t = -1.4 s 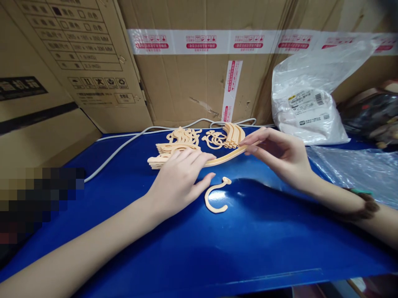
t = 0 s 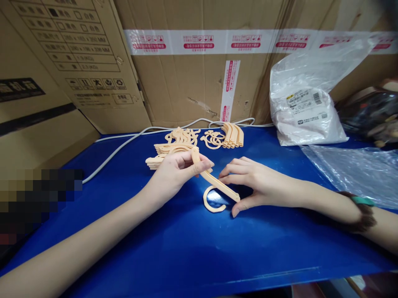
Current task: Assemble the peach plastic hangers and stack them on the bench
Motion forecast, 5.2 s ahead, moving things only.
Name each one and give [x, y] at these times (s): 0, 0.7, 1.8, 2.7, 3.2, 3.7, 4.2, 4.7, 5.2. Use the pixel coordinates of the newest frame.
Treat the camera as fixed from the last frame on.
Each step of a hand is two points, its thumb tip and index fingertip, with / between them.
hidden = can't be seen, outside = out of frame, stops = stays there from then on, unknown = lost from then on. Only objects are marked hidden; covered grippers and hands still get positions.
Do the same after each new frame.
peach plastic hanger hook: [208, 190] [228, 158] [235, 159] [235, 161] [236, 163] [237, 164] stops
peach plastic hanger arm: [213, 180] [205, 190] [191, 185] [196, 183] [197, 183] [195, 183] stops
left hand: [211, 162]/[212, 167] [213, 164]/[221, 157] [214, 188]/[208, 194] [217, 185]/[214, 187] [217, 189]/[215, 188] [217, 190]/[213, 192] [216, 190]/[210, 193] [217, 193]/[209, 195] [219, 188]/[218, 184]
right hand: [231, 213]/[217, 191] [235, 168]/[239, 170] [232, 165]/[231, 153] [231, 169]/[221, 153] [231, 172]/[219, 152] [230, 173]/[219, 151] [232, 171]/[219, 148] [233, 170]/[218, 148] [237, 155]/[222, 142]

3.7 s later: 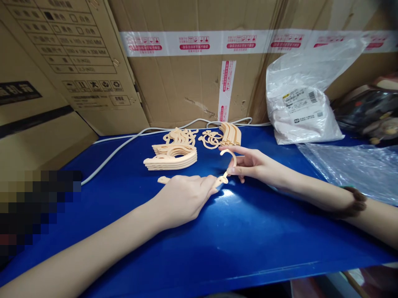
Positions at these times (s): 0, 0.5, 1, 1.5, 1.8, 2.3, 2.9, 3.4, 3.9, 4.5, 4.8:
peach plastic hanger hook: [234, 163] [235, 162] [235, 163] [235, 163] [225, 156] [221, 159] [221, 155] [216, 158] [220, 161] stops
peach plastic hanger arm: [193, 183] [192, 184] [193, 185] [192, 186] [199, 190] [196, 193] [203, 191] [198, 197] stops
peach plastic hanger arm: hidden hidden hidden hidden [239, 134] [238, 133] [250, 152] [240, 178] [241, 181] [243, 177] [242, 177]
left hand: [214, 190]/[210, 191] [214, 190]/[207, 192] [214, 192]/[206, 195] [216, 187]/[215, 183] [215, 184]/[219, 181] [222, 181]/[215, 187] [225, 170]/[229, 175] [220, 172]/[225, 172] [222, 172]/[229, 174] [224, 177]/[229, 176] [222, 175]/[226, 175]
right hand: [227, 172]/[216, 151] [229, 170]/[216, 148] [229, 170]/[215, 148] [233, 154]/[218, 142] [242, 133]/[241, 128] [234, 133]/[239, 131] [239, 142]/[235, 147] [228, 183]/[242, 187] [231, 188]/[223, 183] [233, 184]/[229, 181] [233, 185]/[224, 177]

